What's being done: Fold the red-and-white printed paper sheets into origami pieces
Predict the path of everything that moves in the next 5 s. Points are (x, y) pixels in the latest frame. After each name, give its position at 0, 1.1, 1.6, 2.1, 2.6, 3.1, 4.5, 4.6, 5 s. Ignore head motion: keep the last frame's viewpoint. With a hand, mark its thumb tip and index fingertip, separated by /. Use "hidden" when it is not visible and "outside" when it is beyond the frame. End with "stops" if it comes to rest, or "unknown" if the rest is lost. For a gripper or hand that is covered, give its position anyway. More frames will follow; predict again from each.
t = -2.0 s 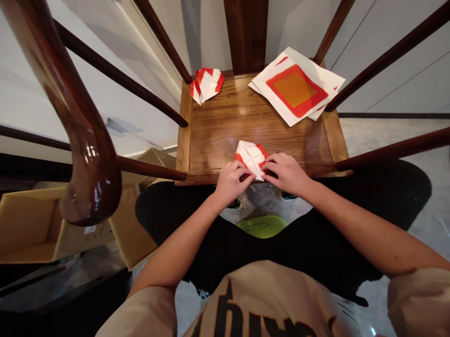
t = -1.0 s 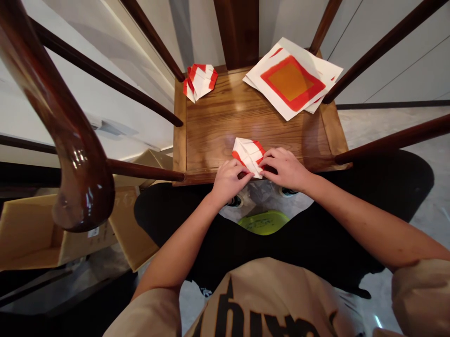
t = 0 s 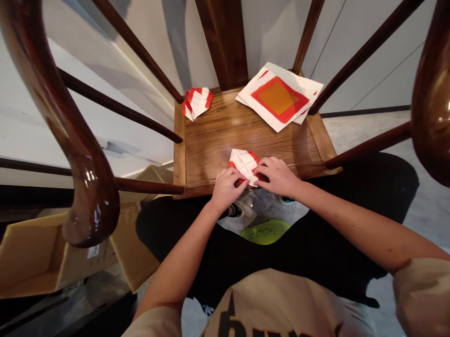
right hand: (255, 183)/(256, 176) (259, 176)/(256, 170) (260, 176)/(256, 170) (261, 172)/(255, 169) (264, 173)/(256, 171) (267, 179)/(256, 170) (265, 175)/(257, 171) stops

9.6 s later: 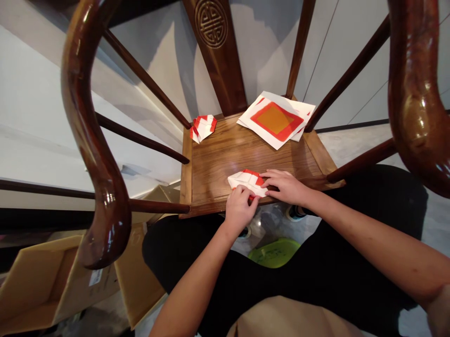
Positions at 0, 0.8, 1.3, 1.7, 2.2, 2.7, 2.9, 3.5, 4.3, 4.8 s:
red-and-white folded origami paper: (248, 183) (248, 183) (248, 183) (247, 184) (247, 189) (249, 187) (250, 188) (252, 190) (252, 195) (251, 194)
left hand: (258, 197)/(255, 197) (254, 200)/(253, 199) (254, 200)/(253, 200) (254, 202)/(254, 201) (221, 183)/(223, 181) (235, 187)/(236, 185) (235, 188)/(237, 188) (240, 194)/(243, 193) (242, 210)/(244, 203) (241, 207)/(242, 203)
right hand: (267, 192)/(262, 188) (268, 191)/(262, 189) (265, 191)/(261, 190) (265, 194)/(261, 191) (267, 193)/(262, 191) (267, 188)/(264, 190) (267, 190)/(264, 192) (267, 191)/(263, 193) (271, 204)/(266, 198) (270, 198)/(266, 195)

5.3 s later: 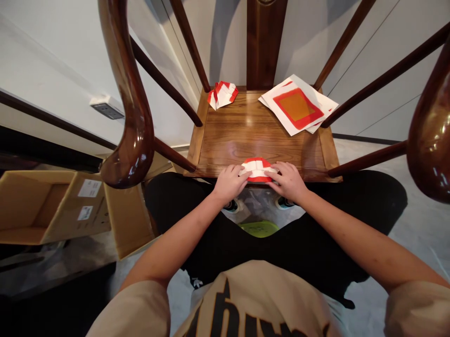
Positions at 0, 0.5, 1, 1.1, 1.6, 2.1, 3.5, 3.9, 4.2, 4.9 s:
right hand: (268, 182)/(266, 173) (268, 182)/(264, 173) (268, 182)/(263, 174) (269, 182)/(263, 173) (268, 182)/(262, 174) (269, 177)/(263, 172) (269, 176)/(262, 170) (267, 175)/(261, 170) (268, 175)/(263, 166) (271, 173)/(270, 172)

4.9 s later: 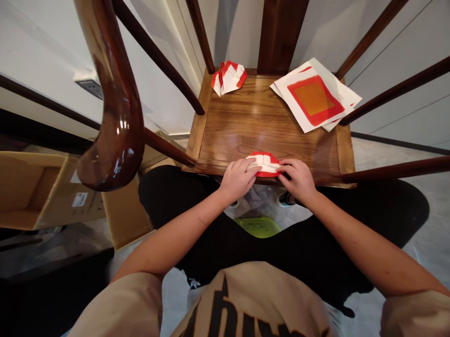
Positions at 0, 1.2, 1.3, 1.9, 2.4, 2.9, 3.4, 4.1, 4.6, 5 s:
left hand: (254, 176)/(260, 169) (256, 176)/(261, 172) (257, 175)/(261, 172) (256, 170)/(258, 161) (254, 167)/(257, 163) (256, 173)/(258, 169) (259, 174)/(260, 170) (262, 168)/(260, 167) (257, 162)/(258, 156) (255, 164)/(257, 156)
right hand: (279, 173)/(277, 172) (272, 176)/(266, 171) (271, 175)/(266, 171) (271, 171)/(266, 167) (268, 173)/(264, 168) (267, 174)/(265, 170) (269, 174)/(265, 170) (267, 169)/(263, 168) (269, 163)/(267, 156) (272, 162)/(271, 156)

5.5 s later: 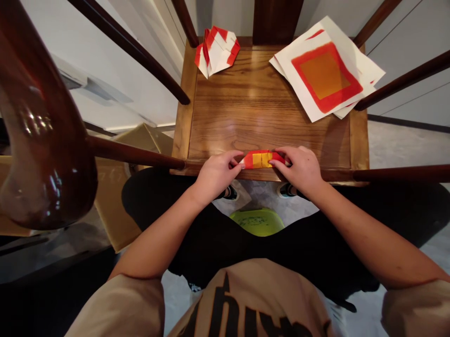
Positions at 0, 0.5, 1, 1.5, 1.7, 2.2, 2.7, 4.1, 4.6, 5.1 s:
left hand: (243, 165)/(244, 155) (241, 168)/(238, 168) (241, 168)/(235, 171) (239, 169)/(233, 172) (238, 169)/(232, 172) (237, 170)/(231, 173) (237, 170)/(231, 174) (263, 189)/(266, 162) stops
right hand: (272, 161)/(275, 152) (274, 164)/(280, 164) (280, 164)/(290, 169) (283, 165)/(290, 169) (285, 166)/(291, 169) (287, 167)/(291, 169) (277, 163)/(272, 163) (299, 145)/(293, 145) (287, 161)/(289, 166) (287, 162)/(286, 159)

